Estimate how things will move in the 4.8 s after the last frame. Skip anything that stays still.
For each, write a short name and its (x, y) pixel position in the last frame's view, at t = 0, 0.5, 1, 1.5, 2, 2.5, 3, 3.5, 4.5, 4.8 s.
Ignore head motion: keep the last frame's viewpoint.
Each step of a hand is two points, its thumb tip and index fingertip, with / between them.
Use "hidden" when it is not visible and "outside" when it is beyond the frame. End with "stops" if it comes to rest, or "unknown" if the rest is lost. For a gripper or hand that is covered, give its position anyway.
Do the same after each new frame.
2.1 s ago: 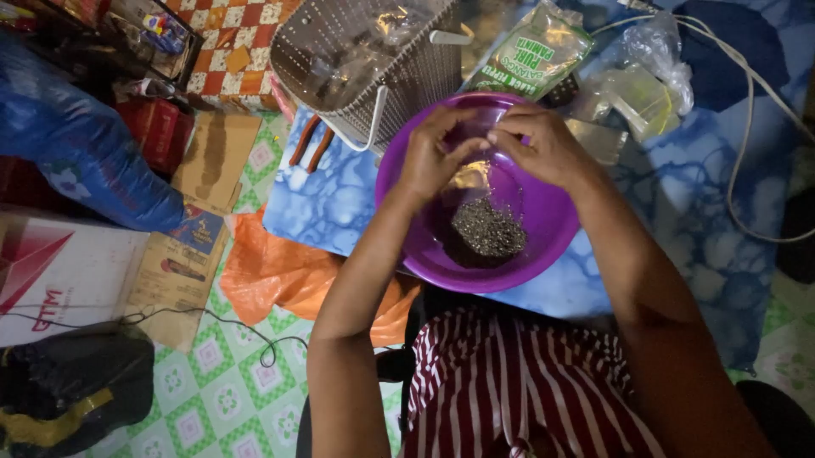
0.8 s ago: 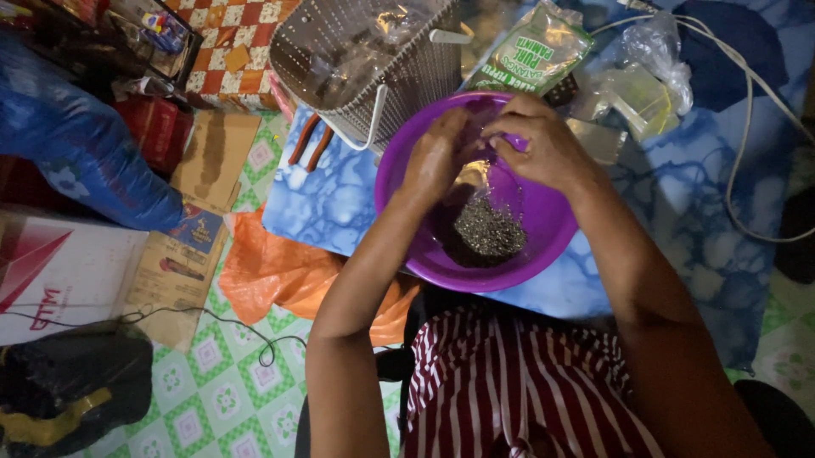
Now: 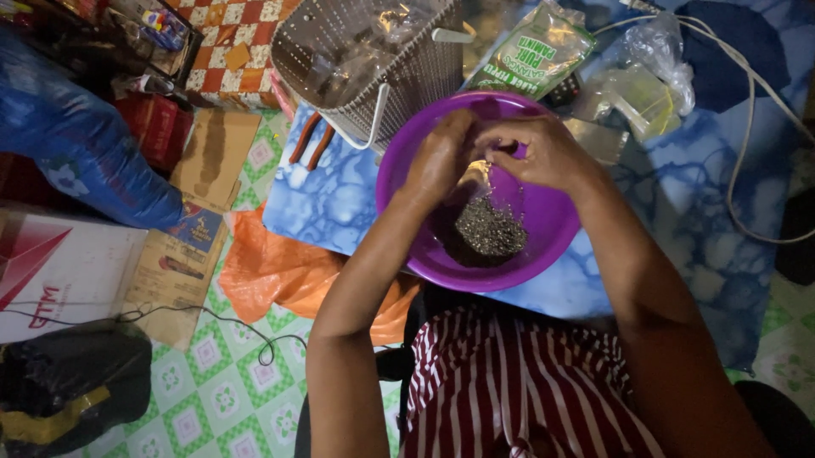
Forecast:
small clear plastic bag: (476, 142) (474, 142) (474, 145) (476, 144) (481, 139) (444, 146) (411, 173) (407, 189) (398, 213) (405, 213)
left hand: (479, 152)/(480, 123) (480, 149)/(476, 113) (479, 147)/(482, 129) (479, 150)/(482, 131) (477, 153)/(480, 130) (437, 158)/(441, 144) (436, 188)/(420, 170) (433, 198)/(413, 179) (418, 225)/(400, 203) (428, 230)/(408, 203)
right hand: (491, 157)/(479, 145) (491, 162)/(477, 133) (492, 156)/(476, 131) (499, 158)/(484, 135) (515, 141)/(504, 130) (493, 142)/(487, 138) (461, 248)/(463, 234) (503, 240)/(503, 227) (491, 244)/(492, 208) (499, 298)/(521, 279)

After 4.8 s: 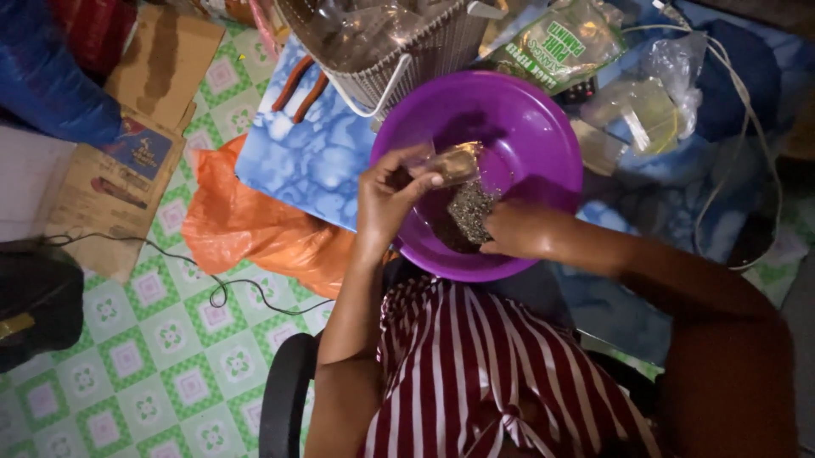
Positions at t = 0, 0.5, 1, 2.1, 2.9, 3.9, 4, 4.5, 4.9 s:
small clear plastic bag: (422, 160) (435, 175) (444, 178) (471, 200) (474, 204) (473, 206) (473, 206) (472, 205) (475, 196)
left hand: (445, 184)/(425, 150) (461, 197)/(444, 158) (466, 202)/(454, 167) (477, 219)/(473, 188) (482, 230)/(476, 200) (485, 231)/(479, 199) (485, 231)/(479, 198) (484, 229)/(477, 195) (482, 221)/(472, 185)
right hand: (490, 259)/(513, 242) (489, 257)/(505, 253) (490, 258)/(500, 260) (507, 211)/(500, 211) (489, 193)/(491, 194) (490, 204)/(488, 199) (492, 204)/(488, 199) (493, 202)/(492, 198) (509, 188)/(503, 181)

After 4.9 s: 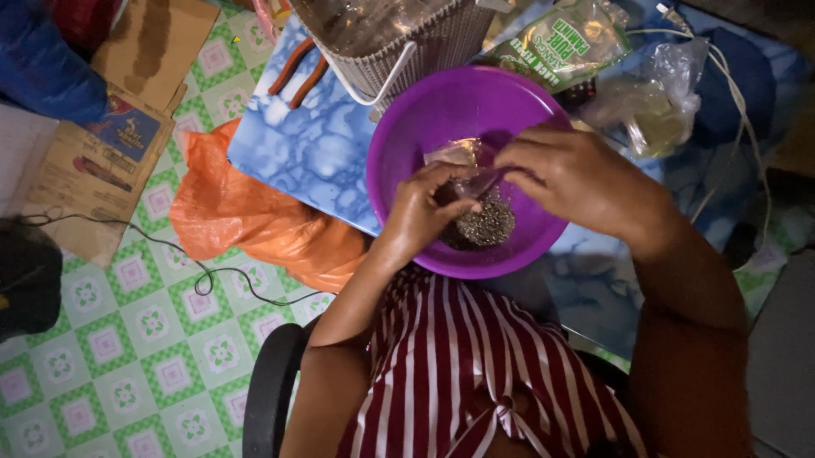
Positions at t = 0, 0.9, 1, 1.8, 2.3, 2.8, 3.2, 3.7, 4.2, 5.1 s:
small clear plastic bag: (476, 183) (457, 157) (457, 156) (461, 160) (462, 163) (455, 166) (441, 162) (452, 167) (477, 169) (474, 170)
left hand: (482, 209)/(474, 173) (472, 183)/(456, 147) (472, 184)/(457, 148) (472, 182)/(464, 147) (475, 183)/(466, 150) (472, 201)/(466, 158) (447, 193)/(467, 166) (461, 199)/(471, 163) (484, 200)/(475, 156) (488, 197)/(477, 159)
right hand: (512, 176)/(506, 169) (488, 244)/(502, 252) (490, 242)/(505, 249) (483, 155)/(481, 152) (480, 158)/(479, 155) (510, 175)/(509, 171) (494, 245)/(501, 237) (502, 230)/(500, 235) (504, 174)/(500, 169) (493, 176)/(493, 170)

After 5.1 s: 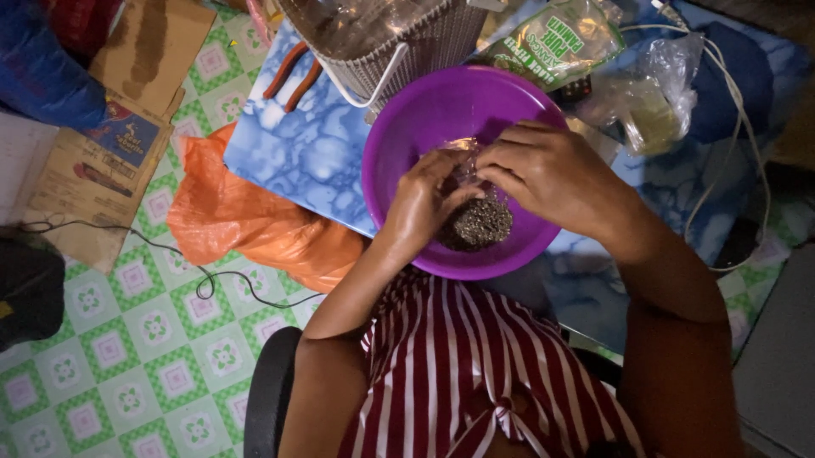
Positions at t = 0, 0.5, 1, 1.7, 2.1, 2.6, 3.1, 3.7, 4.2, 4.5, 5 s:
small clear plastic bag: (469, 169) (473, 164) (493, 160) (485, 144) (487, 151) (495, 139) (495, 138) (495, 154) (505, 133) (498, 141) (496, 144)
left hand: (484, 196)/(472, 158) (487, 197)/(466, 149) (464, 176)/(474, 168) (483, 174)/(468, 139) (490, 185)/(486, 149) (478, 152)/(484, 151) (477, 142)/(480, 149) (497, 164)/(494, 164) (495, 159)/(494, 134) (486, 146)/(487, 151) (489, 149)/(489, 145)
right hand: (487, 175)/(487, 169) (504, 170)/(502, 168) (534, 158)/(521, 149) (502, 151)/(504, 161) (515, 152)/(513, 145) (525, 160)/(521, 101) (509, 146)/(511, 160) (507, 137)/(512, 133) (520, 140)/(524, 137) (515, 141)/(518, 151) (506, 146)/(506, 142)

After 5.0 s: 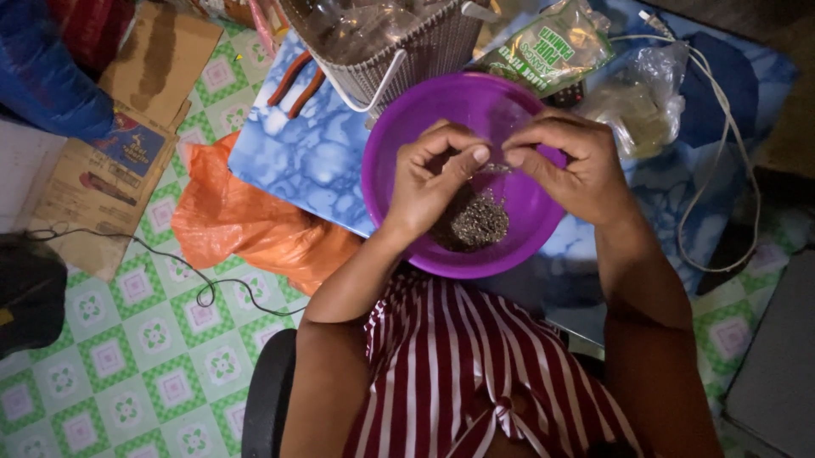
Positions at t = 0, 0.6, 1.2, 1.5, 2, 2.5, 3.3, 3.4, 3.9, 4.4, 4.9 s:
small clear plastic bag: (494, 150) (493, 152) (497, 152) (494, 153) (486, 151) (487, 149) (480, 152) (479, 153) (482, 160) (478, 163) (476, 164)
left hand: (488, 155)/(488, 152) (483, 153)/(481, 153) (477, 150)/(484, 132) (471, 145)/(479, 126) (480, 157)/(476, 119) (470, 155)/(464, 117) (475, 160)/(470, 121) (480, 163)/(470, 119) (479, 148)/(479, 141) (478, 148)/(479, 145) (475, 148)/(478, 152)
right hand: (504, 152)/(504, 148) (505, 148)/(503, 147) (511, 150)/(514, 153) (514, 149)/(509, 158) (513, 145)/(507, 156) (522, 133)/(508, 130) (493, 144)/(496, 145) (493, 144)/(496, 145) (494, 145)/(495, 150) (496, 148)/(498, 153) (490, 145)/(492, 145)

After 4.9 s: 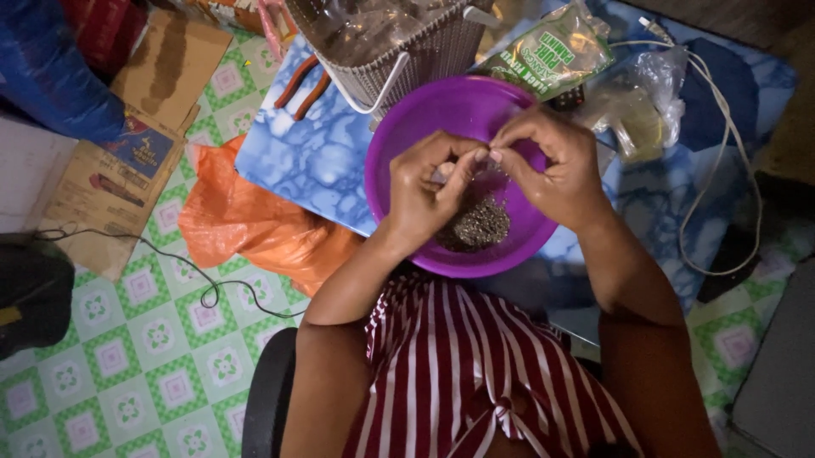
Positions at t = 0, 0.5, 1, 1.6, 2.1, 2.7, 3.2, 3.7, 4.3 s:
small clear plastic bag: (479, 167) (481, 168) (472, 171) (474, 173) (473, 177) (475, 175) (465, 185) (472, 191) (461, 181)
left hand: (479, 151)/(481, 155) (467, 149)/(470, 152) (479, 156)/(482, 158) (463, 160)/(470, 165) (477, 162)/(480, 166) (463, 161)/(469, 166) (475, 171)/(478, 172) (463, 179)/(467, 181) (448, 175)/(453, 175)
right hand: (493, 149)/(495, 148) (505, 149)/(510, 148) (491, 150)/(498, 151) (504, 158)/(513, 164) (494, 162)/(500, 153) (501, 163)/(510, 162) (488, 168)/(487, 167) (499, 180)/(502, 174) (479, 168)/(481, 169)

